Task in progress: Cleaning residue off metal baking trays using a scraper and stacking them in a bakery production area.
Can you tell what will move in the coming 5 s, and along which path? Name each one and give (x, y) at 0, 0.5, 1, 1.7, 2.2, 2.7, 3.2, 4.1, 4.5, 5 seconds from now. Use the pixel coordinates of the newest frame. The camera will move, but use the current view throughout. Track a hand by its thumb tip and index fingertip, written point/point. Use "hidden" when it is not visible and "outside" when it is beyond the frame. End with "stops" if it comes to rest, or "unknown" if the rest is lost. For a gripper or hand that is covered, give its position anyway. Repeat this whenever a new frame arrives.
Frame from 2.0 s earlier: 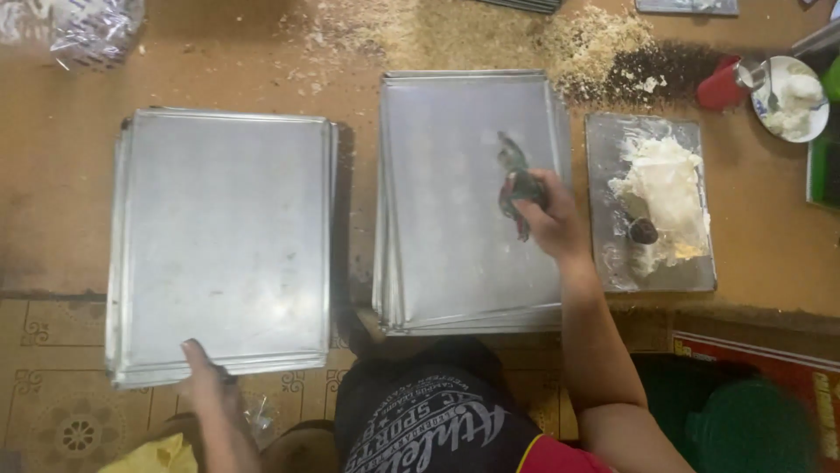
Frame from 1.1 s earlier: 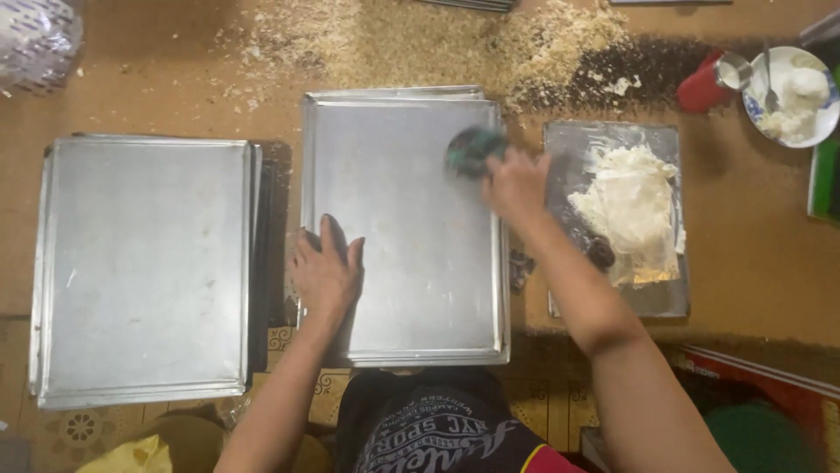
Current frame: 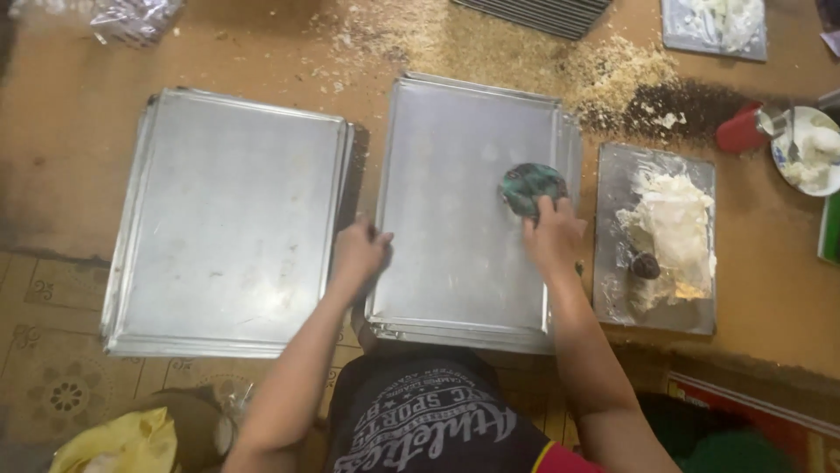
green cleaning cloth: (530, 189) (540, 190) (540, 182) (420, 257) (390, 189) (529, 273) (514, 157) (434, 108) (602, 157) (591, 169)
small dark metal scraper: (580, 267) (580, 267) (580, 267) (580, 267) (580, 267) (580, 267) (580, 267) (580, 267) (580, 267) (548, 253)
metal baking tray: (469, 206) (388, 183) (233, 206) (216, 205) stops
left hand: (386, 232)/(373, 235) (285, 199)/(284, 189) (320, 225)/(320, 201) (425, 281)/(395, 249) (414, 286)/(386, 254) (447, 241)/(402, 213) (443, 244)/(409, 217) (439, 251)/(412, 224) (444, 253)/(408, 221) (448, 253)/(401, 217)
right hand: (527, 216)/(537, 204) (535, 215)/(541, 220) (510, 210)/(528, 212) (452, 254)/(444, 244) (414, 210)/(411, 206) (551, 299)/(552, 284) (546, 166)/(547, 163) (445, 122)/(447, 124) (607, 205)/(616, 179) (579, 252)/(575, 236)

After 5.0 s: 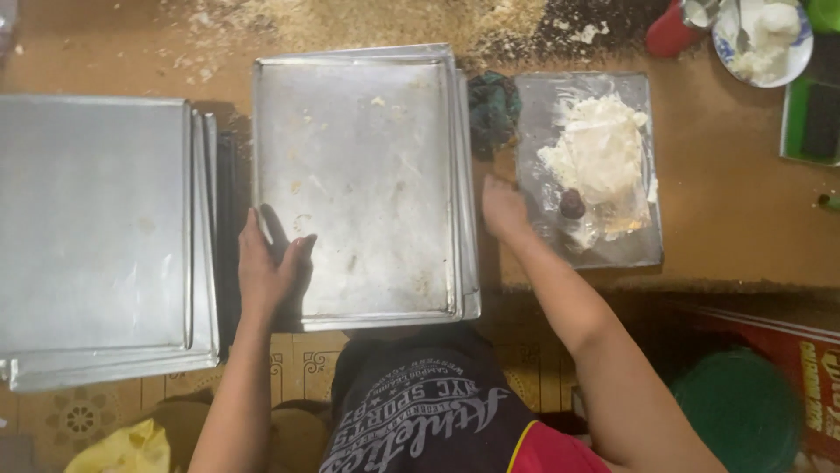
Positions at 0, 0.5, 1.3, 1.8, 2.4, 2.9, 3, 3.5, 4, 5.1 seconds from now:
small dark metal scraper: (442, 214) (388, 205) (270, 123) (378, 187) (547, 287) (674, 360) (665, 339) (381, 258) (272, 158) (300, 279)
stained metal baking tray: (354, 188) (354, 188) (354, 188) (354, 188) (354, 188) (354, 188) (354, 188) (354, 180) (356, 180) (90, 218)
left hand: (306, 238)/(250, 209) (277, 294)/(262, 266) (268, 295)/(261, 268) (267, 299)/(241, 273) (271, 290)/(251, 271) (266, 286)/(251, 271) (268, 287)/(256, 275) (286, 292)/(263, 276) (265, 248)/(259, 242) (267, 268)/(243, 231)
right hand: (495, 203)/(490, 187) (404, 209)/(399, 198) (321, 128)/(295, 122) unknown

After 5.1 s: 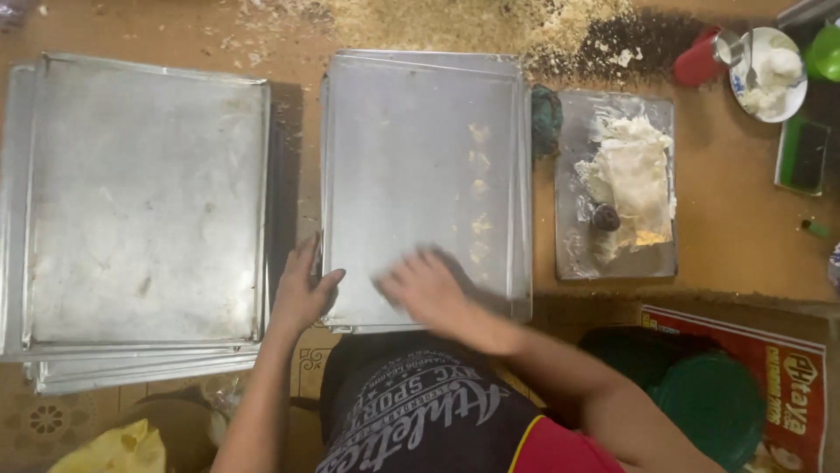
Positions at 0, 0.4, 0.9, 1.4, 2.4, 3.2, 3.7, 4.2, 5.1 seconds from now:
green cleaning cloth: (545, 120) (545, 120) (545, 120) (546, 114) (551, 101) (327, 128) (389, 280) (497, 68) (498, 183)
small dark metal scraper: (385, 285) (472, 96) (443, 78) (525, 58) (534, 216) stops
metal baking tray: (423, 194) (423, 194) (421, 193) (410, 183) (416, 170) (422, 184) (422, 184) (422, 184) (239, 203)
left hand: (345, 271)/(314, 232) (349, 267)/(315, 236) (342, 239)/(315, 230) (339, 232)/(324, 232) (333, 242)/(307, 215) (349, 294)/(323, 261) (384, 201)/(339, 172) (389, 207)/(360, 182) (117, 216)/(101, 204)
right hand: (391, 282)/(389, 278) (467, 110)/(467, 112) (448, 97)/(438, 90) (529, 84)/(511, 53) (544, 128)/(554, 106) (341, 166)/(334, 158) (403, 300)/(408, 298) (488, 83)/(495, 73) (490, 214)/(502, 186)

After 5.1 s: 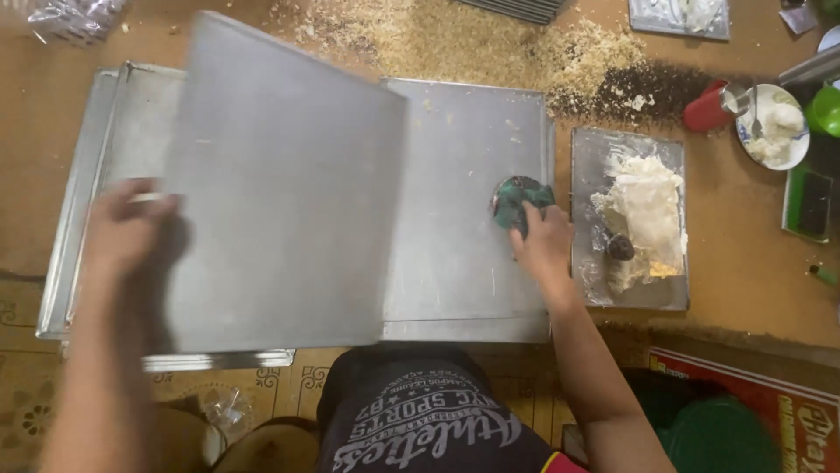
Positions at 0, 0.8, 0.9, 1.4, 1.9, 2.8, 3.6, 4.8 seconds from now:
green cleaning cloth: (521, 201) (372, 112) (375, 83) (393, 265) (538, 139) (543, 115) (575, 187) (575, 187)
small dark metal scraper: (553, 235) (553, 235) (553, 235) (553, 235) hidden hidden hidden (530, 67)
metal baking tray: (282, 197) (209, 206) (209, 206) (209, 206) (209, 206) (195, 212) (186, 220) (186, 220)
metal baking tray: (459, 204) (459, 204) (459, 204) (459, 204) (459, 204) (459, 204) (439, 206) (465, 184)
left hand: (179, 195)/(165, 183) (387, 302)/(353, 263) (387, 303)/(349, 263) (376, 235)/(332, 208) (415, 224)/(395, 202) (311, 206)/(301, 166) (369, 296)/(340, 270) (472, 269)/(452, 218)
right hand: (513, 227)/(526, 203) (391, 127)/(393, 119) (390, 104)/(389, 93) (412, 289)/(410, 276) (539, 160)/(545, 149) (540, 134)/(541, 116) (550, 217)/(547, 217) (535, 72)/(530, 61)

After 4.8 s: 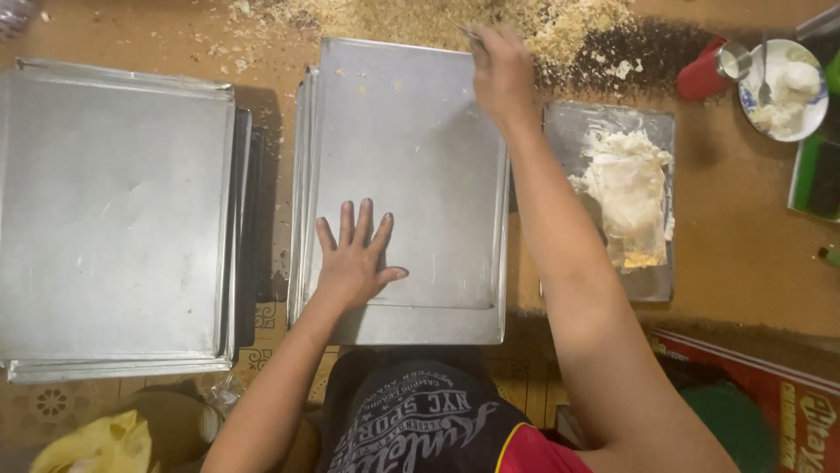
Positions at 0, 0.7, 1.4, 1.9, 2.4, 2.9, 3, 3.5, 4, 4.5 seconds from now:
small dark metal scraper: (474, 38) (410, 102) (479, 51) (419, 43) (506, 27) outside outside (431, 93) (420, 287) (383, 293)
metal baking tray: (411, 175) (410, 201) (417, 183) (415, 172) (414, 173) (408, 179) (412, 181) (412, 174) (412, 174) (405, 191)
left hand: (409, 271)/(389, 214) (395, 259)/(371, 208) (416, 256)/(387, 202) (419, 247)/(388, 193) (418, 246)/(388, 192) (419, 249)/(389, 194) (416, 249)/(388, 194) (398, 253)/(371, 191) (321, 284)/(307, 253) (311, 298)/(297, 267)
right hand: (473, 45)/(468, 32) (436, 100)/(429, 101) (492, 52)/(492, 50) (444, 52)/(438, 55) (515, 33)/(512, 39) outside outside (458, 98)/(456, 82) (436, 285)/(436, 281) (410, 273)/(401, 270)

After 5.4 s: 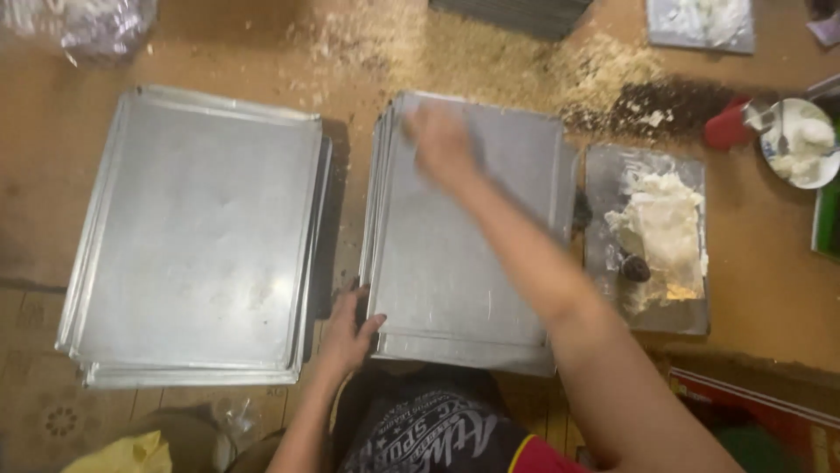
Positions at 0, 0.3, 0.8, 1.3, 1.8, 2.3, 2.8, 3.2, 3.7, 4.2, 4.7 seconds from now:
small dark metal scraper: (408, 129) (512, 109) (510, 162) (497, 108) (490, 220) (434, 185) (535, 153) (502, 171) (580, 240) (500, 202) (424, 327)
metal baking tray: (466, 221) (460, 214) (497, 172) (401, 165) (207, 204) (192, 208) (192, 208) (192, 208) (192, 208) (192, 208) hidden
metal baking tray: hidden hidden (486, 244) (486, 244) (486, 244) (486, 244) (486, 244) (487, 232) (483, 224) (336, 199) (209, 201)
left hand: (382, 312)/(369, 285) (387, 313)/(372, 293) (477, 286)/(456, 222) (345, 287)/(330, 226) (129, 286)/(90, 249) (400, 304)/(392, 259) (405, 302)/(395, 260) (403, 297)/(394, 263) (428, 264)/(409, 255) (256, 218)/(226, 187) (348, 294)/(330, 247)
right hand: (420, 132)/(416, 129) (518, 127)/(513, 116) (536, 170)/(527, 149) (504, 121)/(487, 108) (497, 241)/(479, 221) (442, 186)/(445, 193) (542, 168)/(534, 166) (507, 180)/(507, 181) (579, 265)/(571, 242) (517, 217)/(502, 206) (436, 323)/(430, 320)

